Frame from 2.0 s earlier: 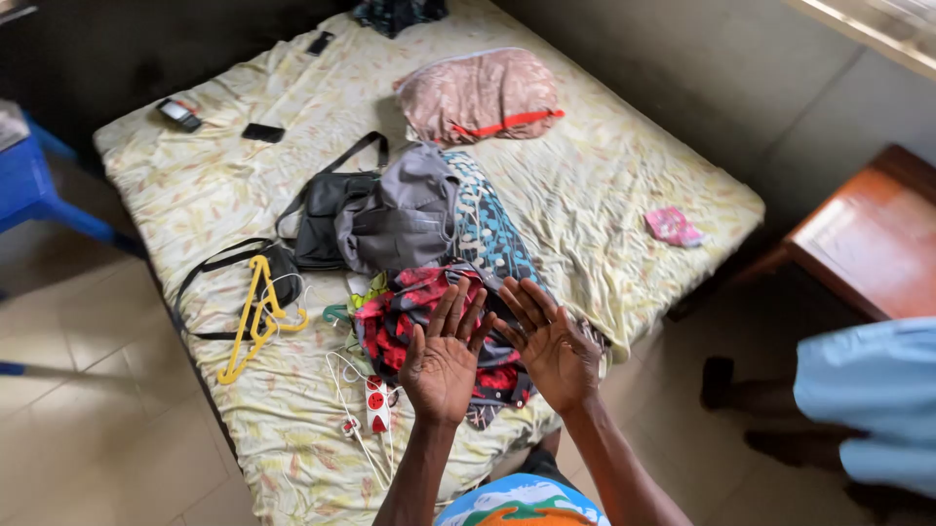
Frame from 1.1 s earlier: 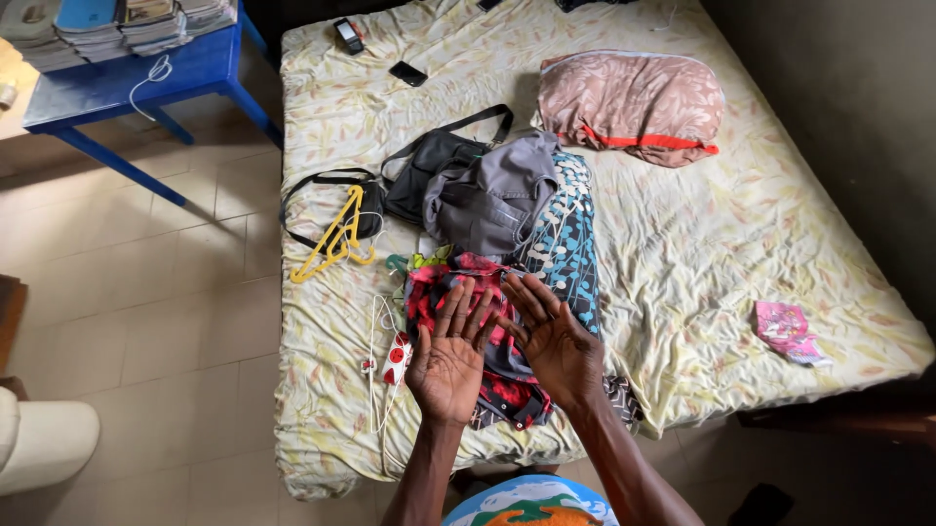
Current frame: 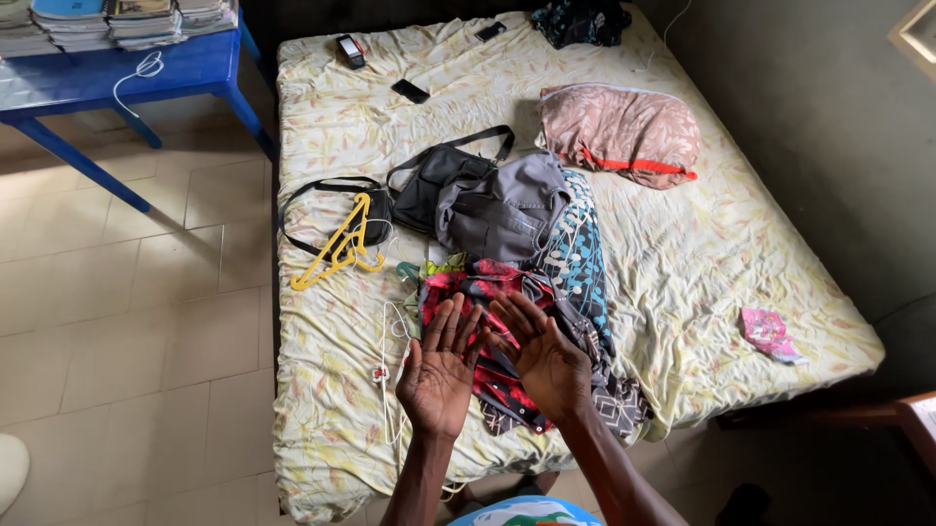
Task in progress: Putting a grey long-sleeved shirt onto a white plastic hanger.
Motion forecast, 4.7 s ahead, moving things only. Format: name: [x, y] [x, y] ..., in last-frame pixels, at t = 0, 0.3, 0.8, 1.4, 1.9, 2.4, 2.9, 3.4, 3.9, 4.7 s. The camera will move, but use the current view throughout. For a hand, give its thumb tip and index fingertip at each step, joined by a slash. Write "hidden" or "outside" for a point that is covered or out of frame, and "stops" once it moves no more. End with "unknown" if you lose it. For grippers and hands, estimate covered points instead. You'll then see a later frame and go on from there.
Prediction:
grey garment: [505, 210] [505, 210] [505, 210] [505, 210] [505, 210] [516, 208] [542, 206] [571, 224] [590, 232] [573, 273]
left hand: [410, 339]/[447, 301] [422, 328]/[454, 293] [494, 292]/[513, 265] [509, 271]/[524, 266] [506, 266]/[518, 267] [515, 262]/[524, 265] [531, 261]/[535, 259] [568, 269]/[565, 282] [574, 259]/[581, 268] [548, 314]/[543, 306]
right hand: [554, 317]/[514, 294] [560, 311]/[520, 291] [613, 279]/[575, 261] [573, 261]/[557, 255] [539, 258]/[540, 245] [535, 263]/[528, 257] [553, 258]/[550, 257] [582, 285]/[576, 277] [603, 296]/[592, 287] [581, 381]/[547, 377]

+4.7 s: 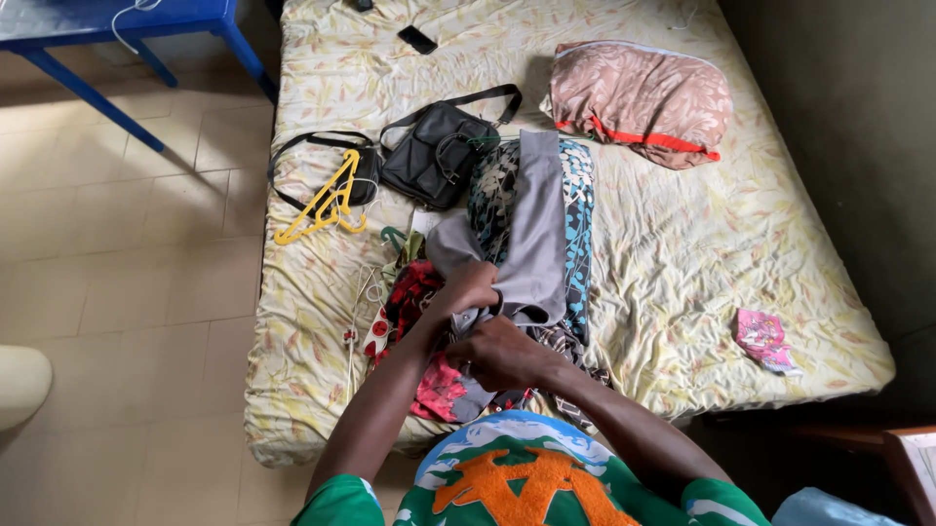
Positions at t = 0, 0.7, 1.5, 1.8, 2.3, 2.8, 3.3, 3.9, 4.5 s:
grey garment: [519, 256] [490, 233] [469, 318] [458, 310] [414, 342] [362, 402] [421, 394] [434, 448] [447, 484]
left hand: [490, 296]/[488, 287] [432, 181]/[437, 185] [428, 306]/[408, 317] [404, 291]/[338, 253] [348, 318]/[354, 308] [262, 371]/[269, 359] [347, 429]/[371, 402] [348, 471]/[314, 486] outside/[372, 525]
right hand: [476, 368]/[440, 360] [542, 274]/[522, 246] [534, 245]/[514, 239] [511, 251]/[494, 247] [453, 318]/[440, 315] [418, 377]/[408, 385] [466, 395]/[458, 392] [551, 423]/[533, 416] [545, 472]/[530, 465]

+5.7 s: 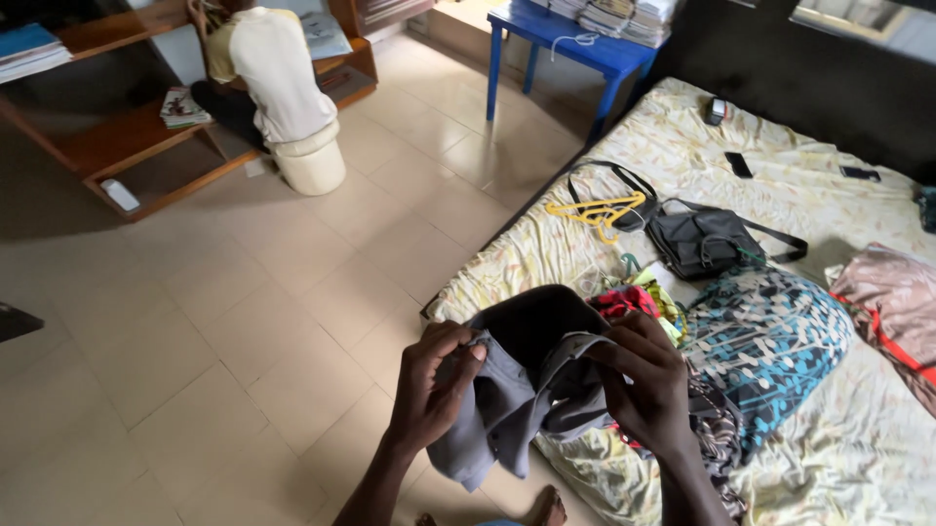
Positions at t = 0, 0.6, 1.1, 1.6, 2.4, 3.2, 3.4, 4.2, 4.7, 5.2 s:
grey garment: [519, 373] [408, 378] [313, 389] [314, 353] [365, 290] [274, 275] [228, 272] [192, 260] [217, 230] [260, 178]
left hand: [481, 346]/[472, 351] [363, 351]/[369, 349] [273, 359]/[271, 349] [287, 328]/[280, 320] [344, 278]/[335, 272] [248, 246]/[245, 237] [214, 243]/[213, 237] [158, 233]/[156, 235] [190, 197]/[186, 199] [243, 164]/[239, 165]
right hand: [601, 368]/[593, 352] [479, 352]/[458, 331] [382, 356]/[346, 331] [367, 323]/[324, 303] [407, 274]/[378, 250] [304, 250]/[275, 229] [264, 252]/[231, 229] [244, 233]/[203, 214] [252, 199]/[222, 179] [300, 166]/[273, 149]

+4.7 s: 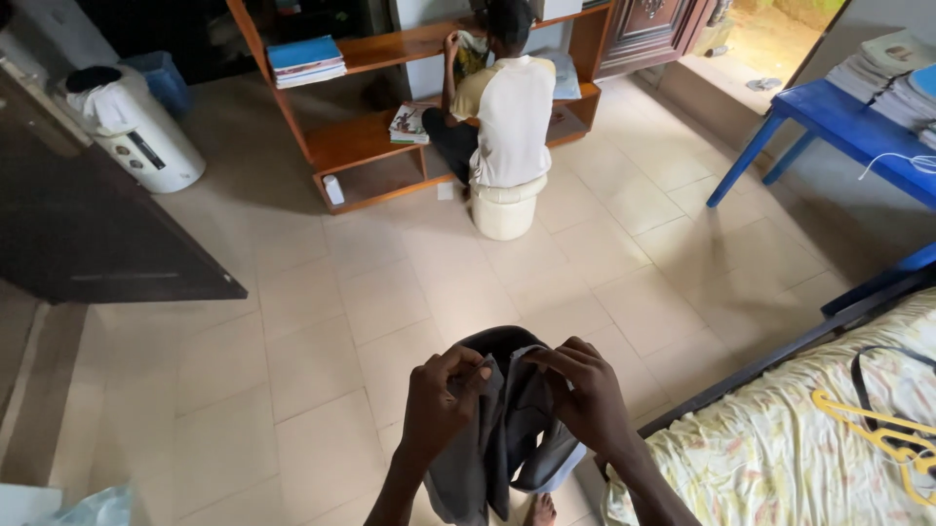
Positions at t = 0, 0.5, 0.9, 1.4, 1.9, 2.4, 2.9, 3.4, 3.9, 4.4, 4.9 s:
grey garment: [505, 421] [565, 357] [596, 352] [582, 331] [523, 284] [490, 257] [508, 274] [578, 241] [637, 232] [627, 256] [576, 208]
left hand: [488, 367]/[479, 363] [553, 335]/[546, 332] [588, 325]/[576, 324] [583, 282]/[571, 282] [530, 254]/[522, 254] [491, 228]/[491, 226] [515, 228]/[517, 224] [585, 202]/[585, 199] [637, 207]/[638, 205] [637, 219]/[636, 219] [585, 177]/[595, 172]
right hand: [550, 386]/[528, 353] [613, 352]/[591, 324] [640, 346]/[623, 318] [629, 310]/[613, 281] [568, 287]/[553, 261] [532, 263]/[519, 241] [554, 260]/[546, 234] [623, 235]/[614, 206] [675, 240]/[669, 210] [666, 250]/[665, 222] [616, 204]/[615, 180]

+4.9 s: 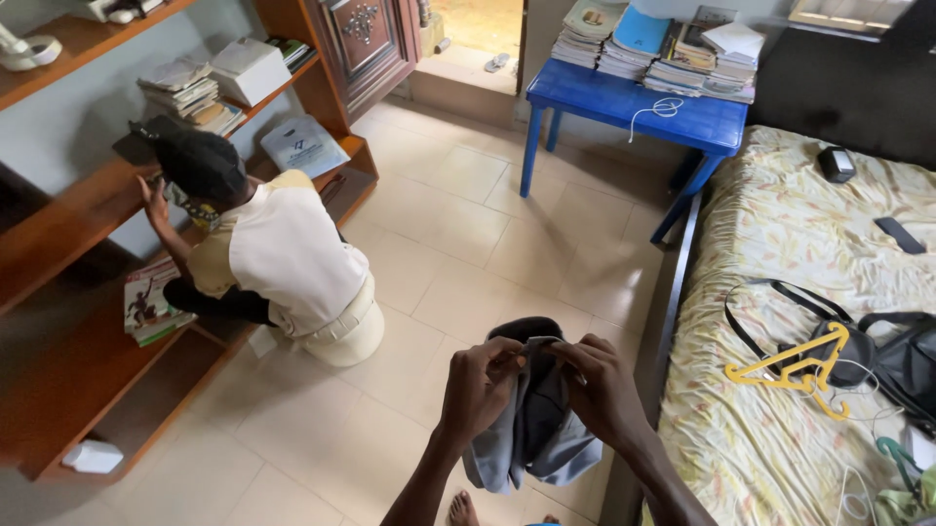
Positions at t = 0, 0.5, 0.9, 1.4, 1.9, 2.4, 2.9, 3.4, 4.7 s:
grey garment: [529, 409] [479, 373] [491, 372] [538, 359] [614, 314] [642, 307] [644, 301] [600, 253] [629, 229]
left hand: [514, 362]/[520, 347] [476, 337]/[477, 330] [488, 332]/[489, 328] [540, 300]/[542, 296] [595, 289]/[606, 280] [621, 282]/[630, 274] [638, 255]/[641, 250] [602, 217]/[605, 213] [632, 191]/[634, 188]
right hand: [567, 373]/[549, 346] [532, 366]/[513, 327] [538, 363]/[521, 323] [576, 325]/[561, 291] [644, 303]/[628, 267] [674, 299]/[662, 264] [675, 278]/[664, 250] [632, 237]/[623, 214] [662, 212]/[654, 192]

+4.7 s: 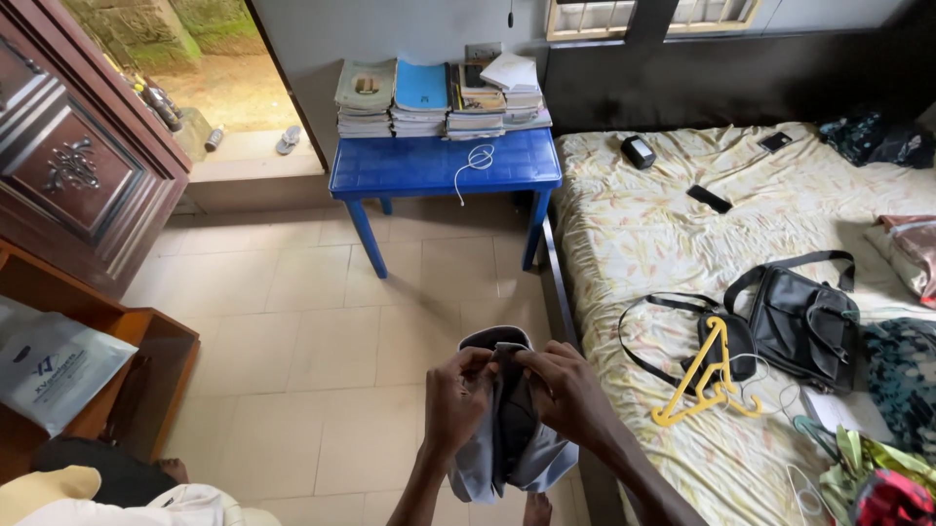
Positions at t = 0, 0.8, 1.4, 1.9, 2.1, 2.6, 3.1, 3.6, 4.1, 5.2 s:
grey garment: [509, 421] [566, 361] [535, 349] [470, 314] [451, 304] [425, 305] [449, 286] [484, 245] [511, 230] [442, 209]
left hand: [492, 365]/[494, 358] [561, 336]/[556, 329] [525, 307]/[523, 301] [463, 286]/[466, 275] [445, 280]/[447, 275] [415, 279]/[417, 278] [430, 241]/[433, 237] [474, 217]/[473, 220] [498, 203]/[496, 203] [432, 183]/[434, 183]
right hand: [536, 379]/[518, 357] [600, 345]/[574, 315] [559, 313]/[543, 292] [500, 294]/[484, 274] [483, 288]/[467, 266] [461, 288]/[443, 266] [476, 251]/[457, 229] [512, 225]/[491, 204] [534, 213]/[518, 197] [464, 186]/[453, 173]

